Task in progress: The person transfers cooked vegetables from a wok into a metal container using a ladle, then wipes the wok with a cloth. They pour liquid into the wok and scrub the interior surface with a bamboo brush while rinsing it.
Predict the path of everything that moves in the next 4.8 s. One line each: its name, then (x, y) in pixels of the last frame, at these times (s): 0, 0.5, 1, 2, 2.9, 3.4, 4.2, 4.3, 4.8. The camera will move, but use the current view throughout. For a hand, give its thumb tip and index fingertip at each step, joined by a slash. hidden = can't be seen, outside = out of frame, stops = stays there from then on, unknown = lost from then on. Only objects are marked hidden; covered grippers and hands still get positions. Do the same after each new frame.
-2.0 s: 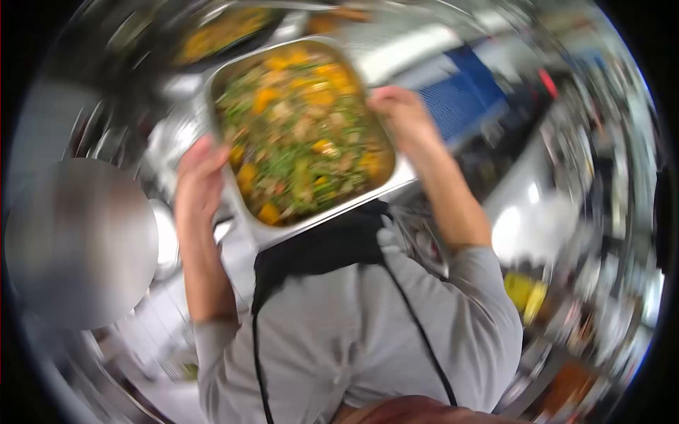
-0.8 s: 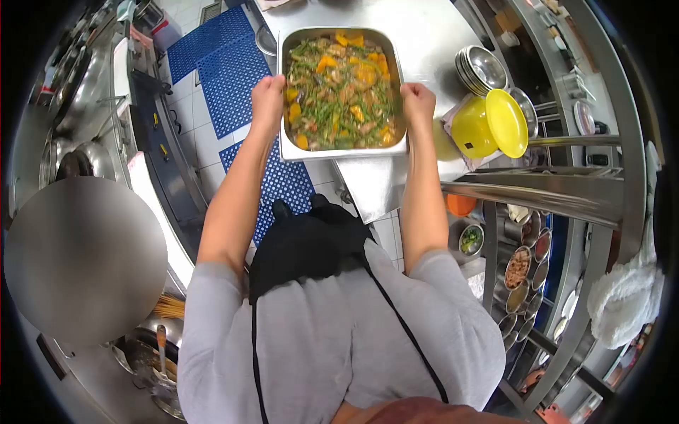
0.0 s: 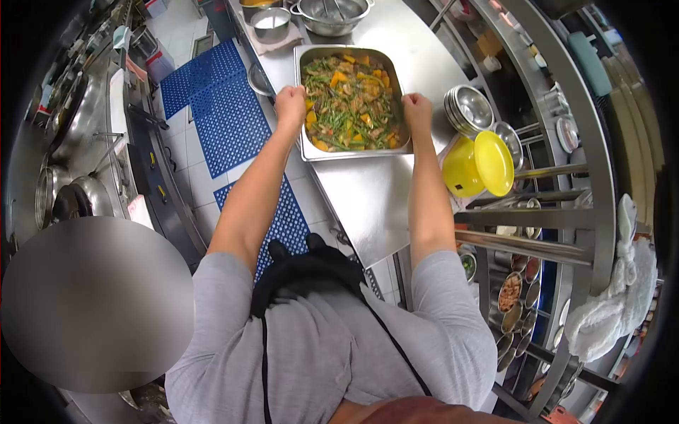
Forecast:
rectangular steel food pan: (352, 102) (354, 95) (347, 125) stops
large black wok: (167, 419) (167, 419) (167, 419) (167, 419) outside outside (144, 396) (140, 394) (120, 372)
steel ladle with wooden handle: hidden hidden (158, 406) (158, 406) (165, 413) (187, 414) outside outside outside
small white cloth: hidden hidden (232, 408) outside outside outside outside outside outside
left hand: (300, 87)/(301, 98) (300, 88)/(303, 96) (240, 330)/(240, 326) outside outside outside outside outside outside
right hand: (404, 96)/(405, 98) (408, 91)/(414, 89) (258, 130)/(253, 118) outside (180, 409)/(166, 405) outside/(215, 420) outside outside outside

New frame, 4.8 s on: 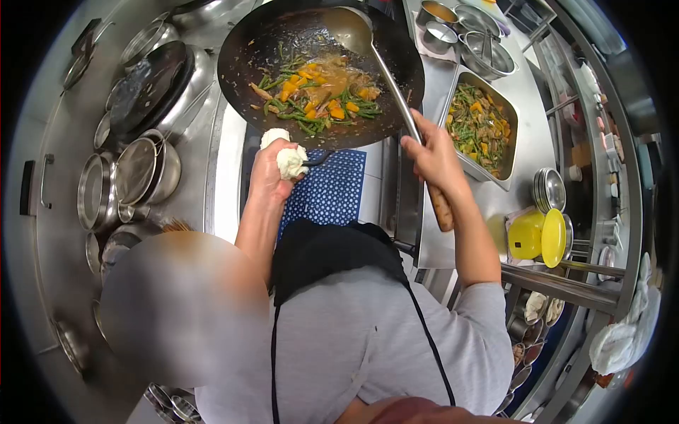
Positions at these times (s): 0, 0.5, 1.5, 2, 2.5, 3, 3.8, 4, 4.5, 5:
large black wok: (320, 72) (335, 53) (333, 54) (331, 53) (335, 60) (364, 67) (357, 62) (373, 44) (420, 31) (435, 35)
steel ladle with wooden handle: (395, 95) (346, 78) (393, 64) (339, 46) (383, 76) (502, 117) (493, 138) (454, 84) (431, 52) (473, 53)
small white cloth: (286, 155) (283, 99) (306, 80) (289, 82) (283, 82) (300, 74) (304, 70) (324, 57) (373, 38) (392, 39)
left hand: (292, 139)/(291, 144) (291, 88)/(290, 90) (315, 72)/(312, 74) (298, 75)/(296, 73) (291, 76)/(289, 78) (308, 66)/(310, 69) (312, 63)/(313, 65) (335, 52)/(333, 54) (385, 32)/(383, 34) (402, 31)/(401, 33)
right hand: (406, 140)/(407, 117) (369, 120)/(367, 97) (396, 81)/(397, 86) (362, 63)/(349, 65) (405, 83)/(384, 79) (501, 146)/(494, 141) (472, 169)/(484, 164) (447, 110)/(454, 100) (443, 77)/(443, 65) (478, 81)/(484, 77)

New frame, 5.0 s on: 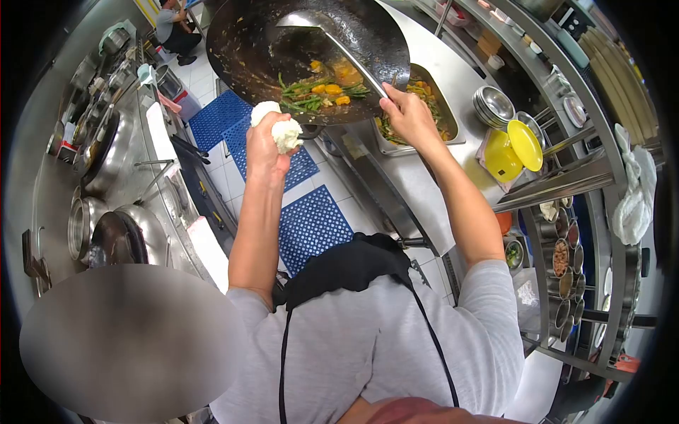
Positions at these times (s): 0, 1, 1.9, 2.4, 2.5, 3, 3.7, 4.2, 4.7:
large black wok: (308, 55) (309, 57) (305, 43) (314, 37) (318, 38) (311, 43) (309, 35) (318, 38) (327, 50)
steel ladle with wooden handle: (361, 70) (404, 102) (398, 100) (441, 124) (414, 108) (440, 103) (466, 140) (444, 152) (442, 140)
small white cloth: (279, 127) (255, 119) (299, 112) (308, 99) (310, 102) (300, 107) (301, 95) (292, 102) (283, 112)
left hand: (282, 111)/(283, 114) (259, 103)/(259, 104) (304, 99)/(298, 95) (313, 86)/(307, 84) (313, 89)/(308, 88) (306, 94)/(299, 93) (306, 81)/(299, 80) (297, 86)/(291, 87) (281, 96)/(280, 98)
right hand: (384, 99)/(386, 84) (440, 142)/(437, 117) (418, 141)/(422, 122) (452, 166)/(459, 148) (432, 150)/(437, 132) (458, 150)/(463, 131) (482, 187)/(489, 168) (445, 195)/(448, 182) (439, 189)/(434, 180)

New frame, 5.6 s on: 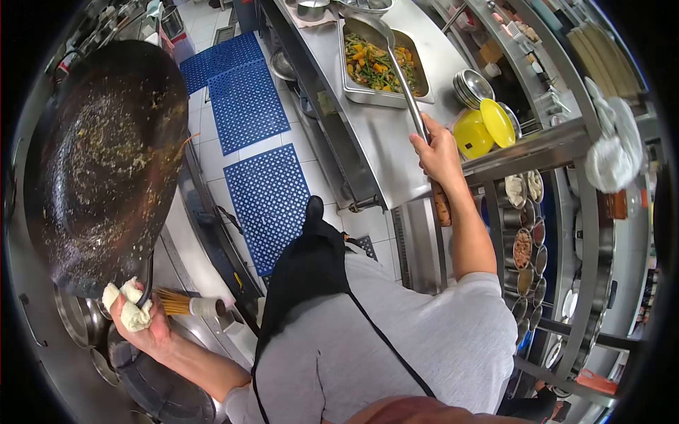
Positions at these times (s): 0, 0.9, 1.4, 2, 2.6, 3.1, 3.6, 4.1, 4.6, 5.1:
large black wok: (106, 167) (182, 175) (199, 163) (207, 155) (209, 155) (211, 154) (209, 157) (205, 152) (151, 181) (109, 307)
steel ladle with wooden handle: (408, 98) (420, 105) (410, 102) (394, 85) (421, 100) (413, 89) (416, 89) (429, 129) (425, 129) (79, 288)
small white cloth: (129, 305) (188, 331) (194, 312) (196, 298) (195, 296) (199, 295) (200, 292) (197, 302) (170, 357) outside
left hand: (115, 293)/(117, 285) (178, 322)/(178, 312) (185, 299)/(187, 292) (187, 284)/(188, 277) (187, 280)/(189, 274) (189, 281)/(192, 275) (192, 276)/(192, 269) (185, 287)/(189, 280) (154, 347)/(157, 336) outside
right hand: (414, 137)/(419, 117) (418, 127)/(418, 124) (419, 135)/(420, 127) (394, 108)/(398, 102) (422, 123)/(425, 117) (415, 109)/(418, 101) (424, 120)/(426, 105) (438, 167)/(440, 147) (418, 157)/(414, 151) (168, 337)/(161, 314)

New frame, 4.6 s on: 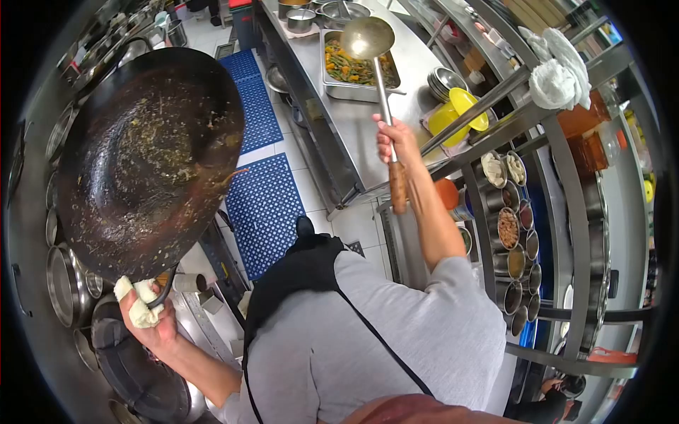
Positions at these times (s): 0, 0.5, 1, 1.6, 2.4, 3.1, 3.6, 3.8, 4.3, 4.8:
large black wok: (151, 164) (94, 284) (116, 346) (126, 354) stops
steel ladle with wooden handle: (383, 101) (81, 165) (133, 309) (47, 313) (47, 317) (46, 315) (60, 321) (43, 293) (45, 240) (59, 275)
small white cloth: (139, 303) (148, 390) (163, 388) (159, 359) (361, 290) (352, 296) (344, 307) (344, 309) (329, 332) (283, 326)
left hand: (125, 289)/(131, 280) (133, 386)/(134, 382) (151, 385)/(154, 386) (149, 365)/(152, 361) (348, 293)/(355, 292) (342, 294)/(348, 297) (333, 306)/(339, 307) (332, 305)/(335, 309) (319, 329)/(330, 335) (281, 318)/(284, 324)
right hand: (378, 125)/(376, 122) (133, 231)/(135, 223) (177, 297)/(188, 288) (55, 301)/(55, 300) (50, 310)/(51, 306) (48, 306)/(48, 303) (67, 317)/(66, 314) (53, 279)/(46, 279) (42, 237)/(44, 232) (50, 243)/(59, 273)

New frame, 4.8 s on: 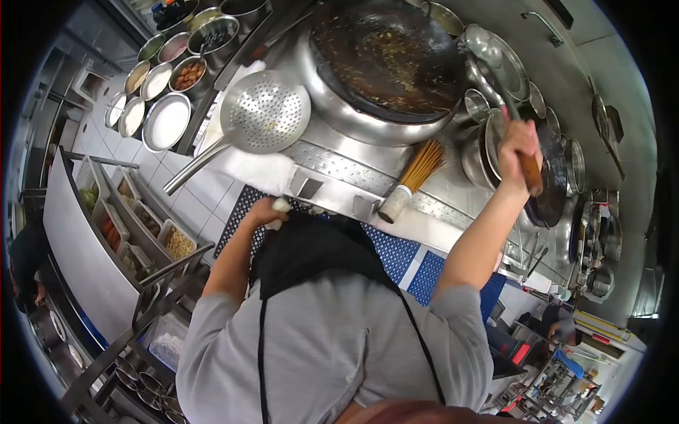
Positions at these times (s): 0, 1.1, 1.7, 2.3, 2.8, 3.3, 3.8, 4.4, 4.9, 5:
steel ladle with wooden handle: (502, 101) (527, 97) (518, 99) (439, 128) (525, 92) (522, 94) (446, 125) (468, 111) (526, 93) (522, 92)
small white cloth: (278, 211) hidden (282, 213) (208, 194) (225, 212) (356, 85) (397, 84) (306, 59) (306, 73) (307, 70)
perforated steel skimmer: (265, 112) (265, 112) (265, 112) (260, 111) (262, 85) (386, 25) (408, 46) (389, 2) (395, 15) (392, 21)
left hand: (285, 218)/(279, 211) (374, 226)/(380, 211) (290, 227)/(280, 203) (213, 199)/(213, 186) (223, 215)/(227, 189) (362, 80)/(360, 77) (408, 79)/(402, 84) (297, 76)/(303, 52) (292, 88)/(303, 59) (291, 84)/(304, 55)
right hand: (529, 123)/(503, 104) (521, 105)/(521, 109) (533, 105)/(517, 95) (436, 165)/(445, 152) (514, 105)/(513, 106) (530, 96)/(527, 95) (440, 154)/(435, 149) (468, 169)/(480, 142) (515, 105)/(517, 108) (512, 95)/(511, 100)

